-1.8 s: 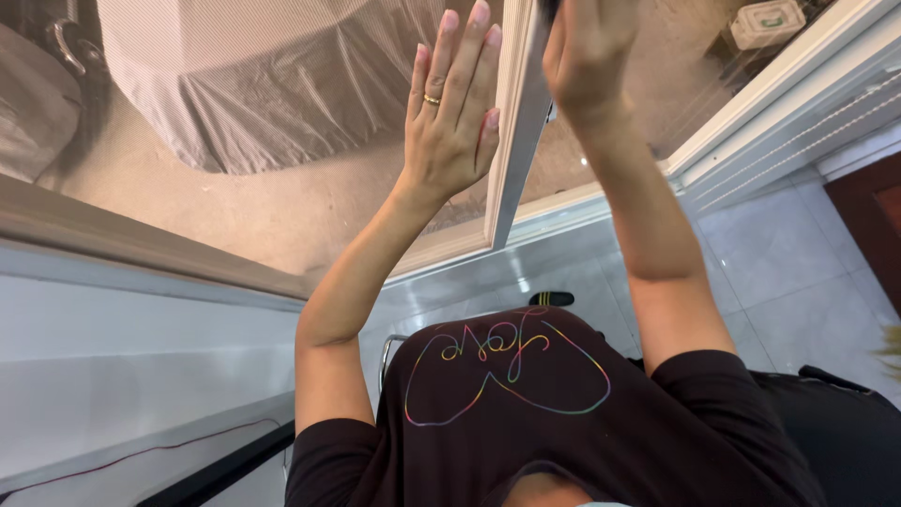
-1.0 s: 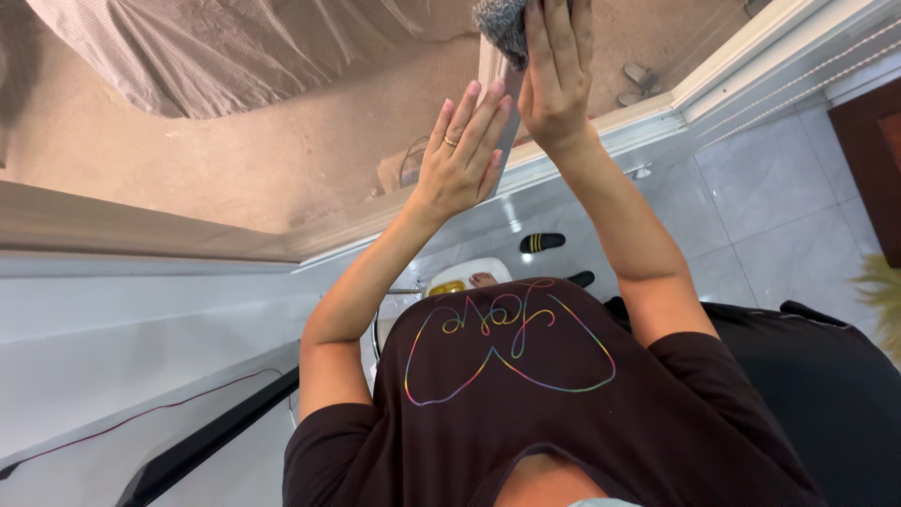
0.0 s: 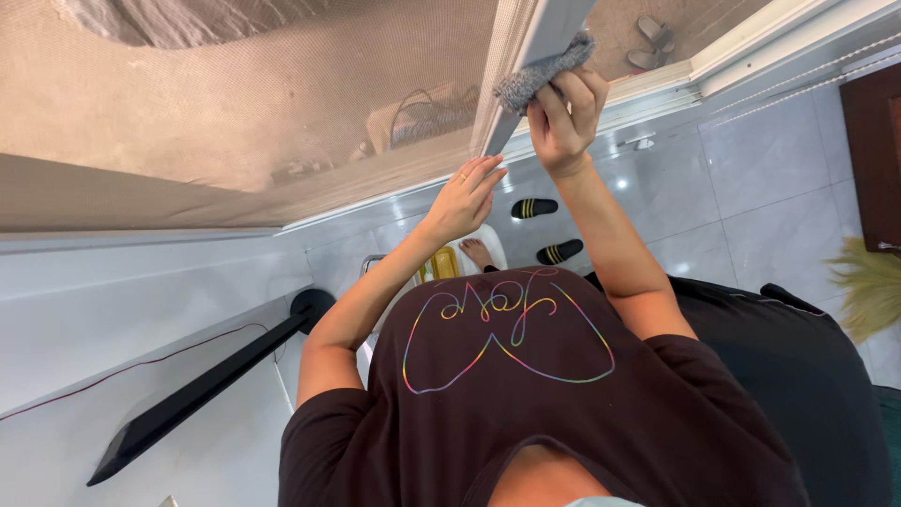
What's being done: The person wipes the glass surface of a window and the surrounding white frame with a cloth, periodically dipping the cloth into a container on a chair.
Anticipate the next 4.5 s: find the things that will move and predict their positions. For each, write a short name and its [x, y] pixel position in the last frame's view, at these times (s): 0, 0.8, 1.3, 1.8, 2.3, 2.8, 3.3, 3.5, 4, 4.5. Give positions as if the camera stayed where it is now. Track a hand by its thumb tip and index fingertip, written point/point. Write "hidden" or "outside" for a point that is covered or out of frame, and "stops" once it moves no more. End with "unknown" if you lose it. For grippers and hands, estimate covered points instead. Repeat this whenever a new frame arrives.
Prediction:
gray cleaning cloth: [539, 75] [487, 169] [465, 178] [407, 199] [385, 205] [283, 237] [254, 244] [229, 243] [125, 245] [63, 232]
left hand: [489, 196]/[502, 169] [467, 253]/[465, 234] [444, 277]/[436, 264] [428, 279]/[420, 268] [414, 276]/[405, 265] [350, 257]/[347, 251] [274, 241]/[259, 236] [250, 250]/[228, 244] [167, 246]/[134, 243] [86, 225]/[53, 227]
right hand: [535, 95]/[537, 88] [489, 157]/[501, 150] [470, 155]/[474, 145] [407, 171]/[403, 165] [382, 178]/[373, 173] [277, 218]/[266, 211] [237, 237]/[224, 231] [240, 229]/[234, 233] [200, 213]/[189, 218] [211, 245]/[189, 223]

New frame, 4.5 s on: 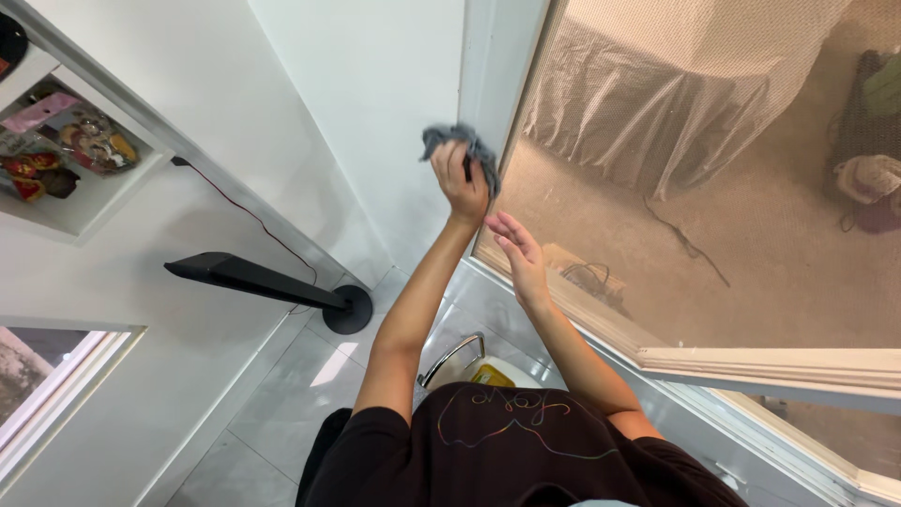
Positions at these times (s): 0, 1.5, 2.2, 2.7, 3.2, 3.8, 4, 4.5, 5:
gray cleaning cloth: [462, 149] [467, 68] [478, 78] [469, 86] [483, 70] [487, 26] [477, 94] outside outside
left hand: [474, 158]/[466, 143] [483, 71]/[482, 57] [497, 81]/[495, 67] [487, 88]/[486, 74] [499, 74]/[498, 60] [505, 43]/[506, 28] [493, 103]/[494, 94] outside outside
right hand: [502, 240]/[501, 214] [517, 242]/[517, 213] [520, 227]/[520, 197] [535, 229]/[536, 201] [534, 227]/[534, 199] [532, 224]/[531, 194] [533, 227]/[533, 197] [544, 226]/[544, 196] [545, 227]/[544, 197]

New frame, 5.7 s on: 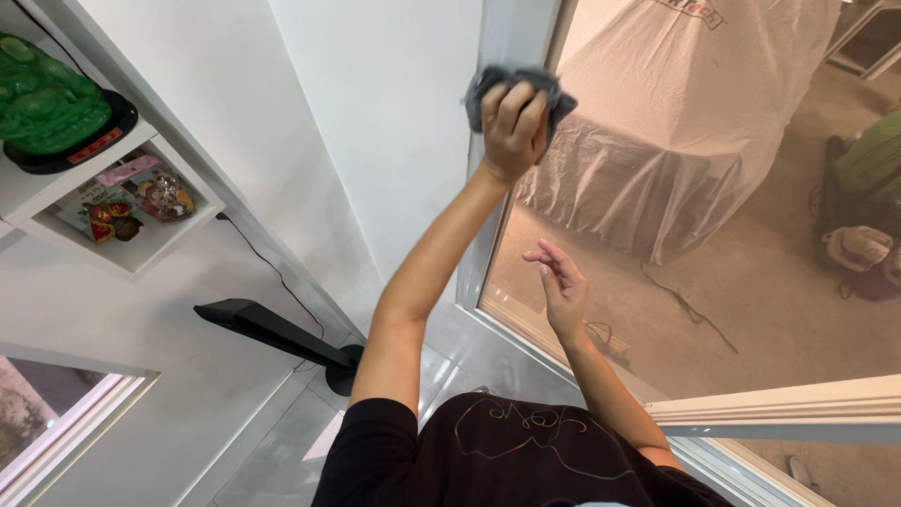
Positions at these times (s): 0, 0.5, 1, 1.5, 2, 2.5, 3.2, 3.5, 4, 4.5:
gray cleaning cloth: [521, 96] [537, 13] outside [501, 148] [520, 70] outside [486, 198] [484, 226] [481, 202] [472, 264]
right hand: [543, 267]/[543, 242] [580, 266]/[582, 238] [585, 270]/[588, 242] [589, 282]/[590, 255] [609, 285]/[614, 255] [595, 288]/[598, 260] [551, 307]/[549, 283] [551, 313]/[547, 289] [542, 322]/[538, 300] [479, 300]/[476, 283]

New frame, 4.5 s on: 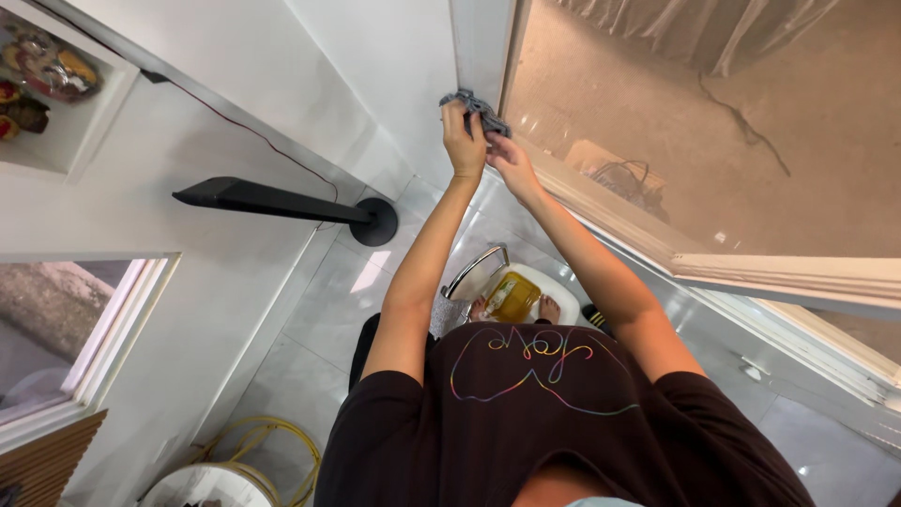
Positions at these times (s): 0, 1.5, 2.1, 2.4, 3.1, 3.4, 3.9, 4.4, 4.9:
gray cleaning cloth: [476, 111] [503, 177] [580, 220] [624, 245] [689, 278] [702, 289] [736, 302] [756, 306] outside
left hand: [472, 114]/[466, 109] [509, 191]/[509, 163] [595, 226]/[604, 210] [631, 258]/[645, 240] [681, 291]/[699, 279] [699, 307]/[713, 286] [750, 311]/[762, 284] [750, 333]/[780, 316] [888, 386]/outside
right hand: [488, 156]/[484, 134] [504, 184]/[505, 164] [578, 227]/[584, 208] [621, 249]/[630, 232] [697, 283]/[717, 258] [736, 278]/[743, 273] [754, 287]/[763, 283] [799, 304]/[797, 300] outside

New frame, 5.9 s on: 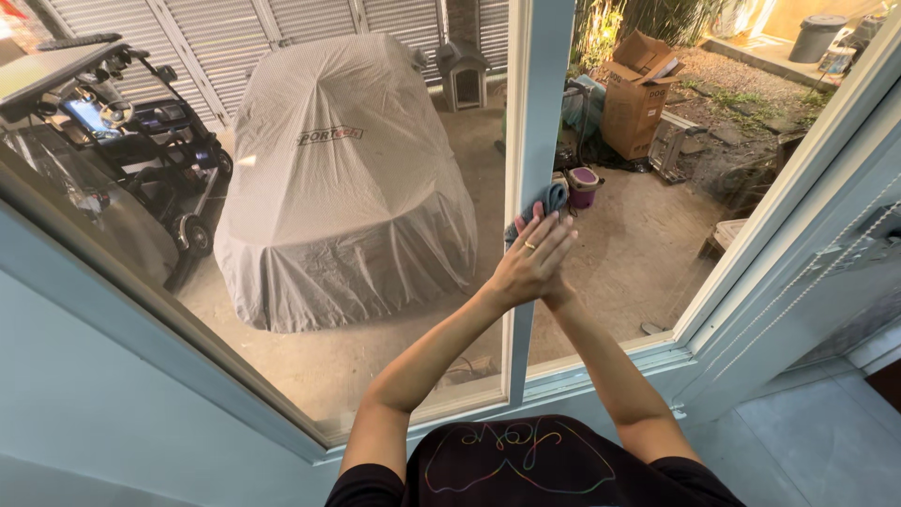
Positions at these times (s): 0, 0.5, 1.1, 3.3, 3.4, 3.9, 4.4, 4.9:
gray cleaning cloth: [541, 208] [544, 179] [547, 114] hidden outside [533, 261] [478, 342] [407, 446]
left hand: [558, 253]/[573, 229] [562, 223]/[576, 197] [566, 170]/[571, 132] [583, 4]/outside [576, 70]/[577, 21] [526, 305]/[535, 276] [473, 379]/[444, 338] [397, 462]/[388, 447]
right hand: [524, 241]/[533, 214] [528, 202]/[543, 178] [520, 158]/[529, 123] [540, 16]/outside [541, 70]/[549, 22] [516, 289]/[518, 272] [494, 337]/[474, 326] [433, 405]/[413, 413]

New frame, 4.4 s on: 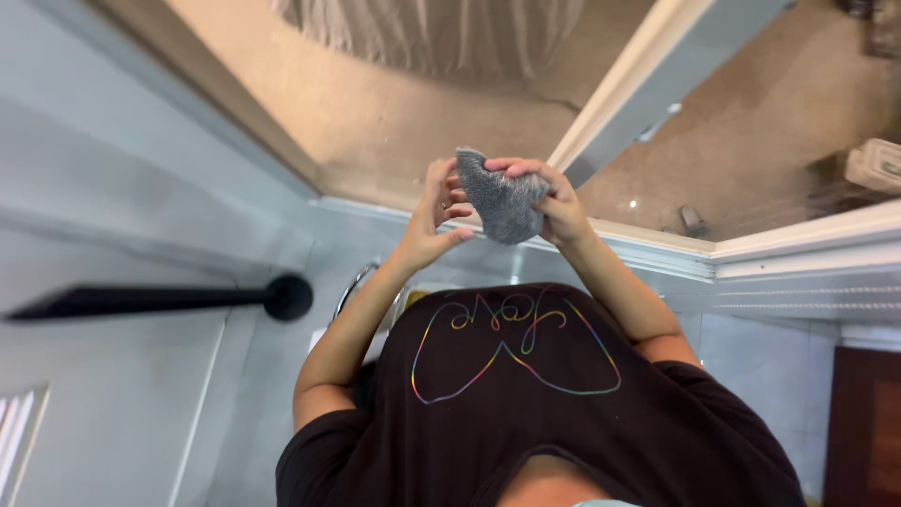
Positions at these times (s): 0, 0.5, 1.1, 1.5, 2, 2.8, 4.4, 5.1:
gray cleaning cloth: [503, 197] [385, 252] [376, 295] [394, 286] [364, 293] [368, 297] [445, 317] [491, 339]
left hand: [477, 233]/[465, 169] [372, 260]/[368, 241] [364, 310]/[359, 300] [353, 359]/[345, 358] [354, 353]/[329, 346] [353, 337]/[340, 334] unknown
right hand: [524, 200]/[508, 175] [425, 228]/[401, 228] [385, 284]/[382, 276] [387, 284]/[383, 272] [373, 293]/[356, 289] [373, 290]/[364, 293] [447, 315]/[441, 313] [476, 336]/[477, 337]

